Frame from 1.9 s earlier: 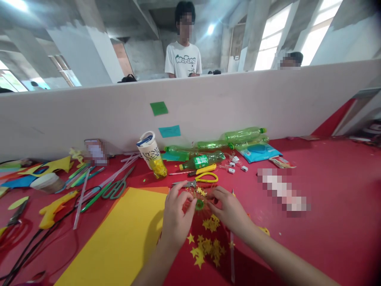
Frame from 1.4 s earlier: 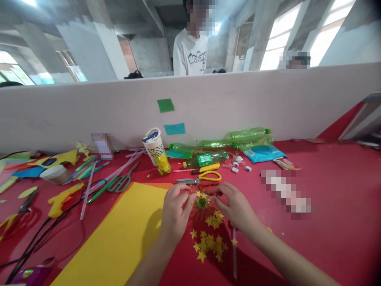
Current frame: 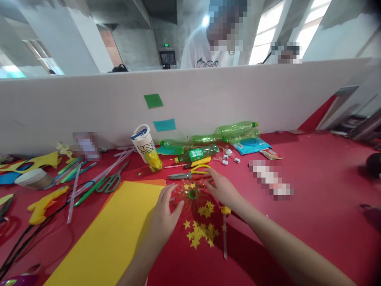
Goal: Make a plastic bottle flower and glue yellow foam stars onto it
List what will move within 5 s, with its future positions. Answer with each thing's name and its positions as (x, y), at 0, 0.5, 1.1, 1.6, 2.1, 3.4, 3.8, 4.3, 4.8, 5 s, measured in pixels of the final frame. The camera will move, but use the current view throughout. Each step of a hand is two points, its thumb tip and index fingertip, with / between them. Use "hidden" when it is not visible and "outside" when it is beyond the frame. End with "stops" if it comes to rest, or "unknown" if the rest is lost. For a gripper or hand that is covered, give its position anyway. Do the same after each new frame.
yellow hot glue gun with glue stick: (226, 210) (226, 210) (226, 210) (226, 210) (226, 210) (234, 217) (225, 218) stops
yellow foam star: hidden hidden (209, 214) (208, 223) (208, 224) (189, 200) stops
left hand: (179, 201)/(178, 186) (177, 200)/(177, 203) (195, 224)/(194, 236) (206, 219)/(205, 241) (209, 225)/(208, 240) (189, 202)/(189, 210) (190, 202)/(191, 211) stops
right hand: (208, 181)/(204, 171) (213, 218)/(213, 221) (212, 214)/(212, 218) (212, 231)/(213, 238) (211, 223)/(213, 231) (224, 229)/(221, 221) (217, 227)/(211, 217) (218, 226)/(217, 217) (217, 226)/(220, 231) (217, 225)/(221, 232)

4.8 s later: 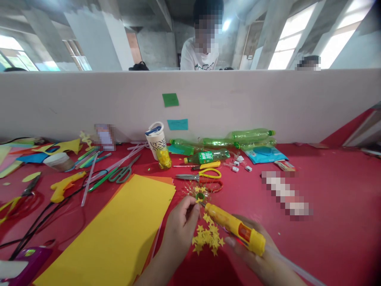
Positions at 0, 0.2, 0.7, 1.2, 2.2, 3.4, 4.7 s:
yellow hot glue gun with glue stick: (236, 227) (236, 228) (240, 226) (240, 210) (232, 190) stops
yellow foam star: (199, 202) (199, 201) (199, 205) (200, 212) (208, 213) (201, 197) (200, 196)
left hand: (200, 205)/(200, 215) (200, 206)/(200, 215) (197, 209)/(200, 210) (201, 213)/(201, 224) (203, 208)/(203, 218) (194, 198)/(198, 196) (196, 199)/(199, 198)
right hand: (227, 235)/(229, 241) (226, 235)/(229, 242) (230, 231)/(237, 237) (252, 219)/(247, 216) (218, 211)/(214, 212) (207, 197)/(205, 200) (206, 198)/(204, 198)

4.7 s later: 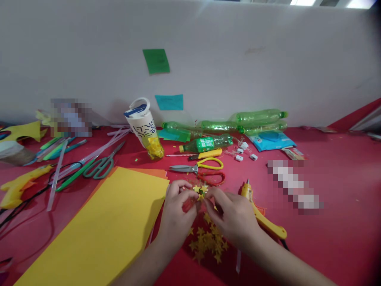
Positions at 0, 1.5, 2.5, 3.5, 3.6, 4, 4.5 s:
left hand: (195, 199)/(199, 200) (193, 200)/(197, 194) (181, 215)/(170, 196) (181, 201)/(170, 184) (183, 207)/(170, 188) (182, 195)/(174, 179) (177, 184)/(175, 172)
right hand: (208, 200)/(206, 199) (222, 199)/(214, 194) (228, 199)/(220, 190) (236, 201)/(225, 193) (236, 189)/(225, 178) (223, 201)/(210, 193) (218, 216)/(204, 208)

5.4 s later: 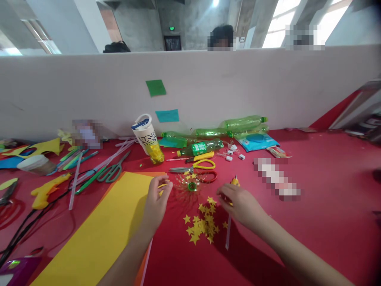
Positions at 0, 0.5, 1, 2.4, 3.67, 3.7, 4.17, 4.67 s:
yellow hot glue gun with glue stick: (236, 184) (236, 184) (236, 184) (236, 199) (233, 214) (233, 214) (234, 213) (235, 210)
yellow foam star: hidden hidden (209, 201) (192, 204) (195, 197) stops
left hand: (170, 183)/(169, 179) (165, 188)/(166, 195) (180, 203)/(176, 195) (192, 206)/(194, 214) (194, 200)/(194, 210) (194, 200)/(194, 210) (194, 199)/(194, 210) (192, 202)/(195, 207)
right hand: (222, 196)/(217, 198) (217, 204)/(217, 205) (213, 201)/(214, 204) (251, 209)/(242, 201) (226, 221)/(223, 227) (226, 221)/(223, 226) (225, 221)/(227, 231) (228, 217)/(231, 219)

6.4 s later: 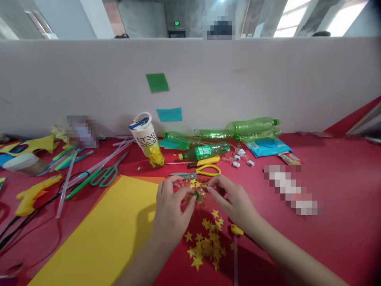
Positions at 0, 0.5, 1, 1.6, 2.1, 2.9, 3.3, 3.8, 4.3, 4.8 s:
yellow foam star: (204, 187) (204, 190) (203, 192) (202, 198) (202, 201) (203, 202) (202, 201) (202, 201) (201, 200) hidden
left hand: (191, 195)/(193, 194) (194, 199)/(198, 196) (198, 198)/(199, 193) (196, 200)/(201, 198) (195, 199)/(200, 198) (196, 202)/(202, 200) (195, 203)/(202, 201) (194, 204)/(201, 201) (195, 201)/(200, 200) (197, 198)/(197, 197)
right hand: (212, 189)/(210, 192) (209, 192)/(209, 194) (208, 193)/(208, 196) (209, 199)/(206, 201) (211, 209)/(207, 212) (210, 207)/(207, 210) (209, 204)/(206, 207) (209, 202)/(205, 202) (213, 202)/(199, 197) (210, 203)/(207, 202)

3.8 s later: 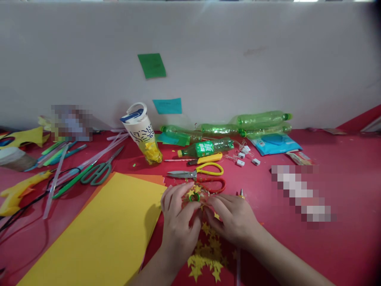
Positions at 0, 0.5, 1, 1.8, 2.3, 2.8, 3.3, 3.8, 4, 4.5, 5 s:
yellow hot glue gun with glue stick: (242, 196) (242, 196) (242, 196) (242, 196) (242, 196) (242, 196) (242, 196) (242, 196) (242, 196) (242, 196) (242, 221)
left hand: (194, 209)/(202, 206) (194, 205)/(200, 205) (196, 202)/(197, 200) (198, 209)/(202, 196) (182, 205)/(184, 192) (180, 203)/(182, 194) (184, 210)/(185, 191) (191, 212)/(190, 191) (190, 211)/(190, 190) (177, 213)/(176, 192) (177, 219)/(176, 198)
right hand: (210, 207)/(205, 207) (215, 208)/(199, 202) (212, 208)/(208, 207) (211, 206)/(210, 206) (212, 202)/(209, 200) (227, 205)/(220, 199) (219, 210)/(211, 199) (217, 210)/(209, 197) (217, 210)/(209, 196) (234, 207)/(227, 198) (247, 221)/(243, 222)

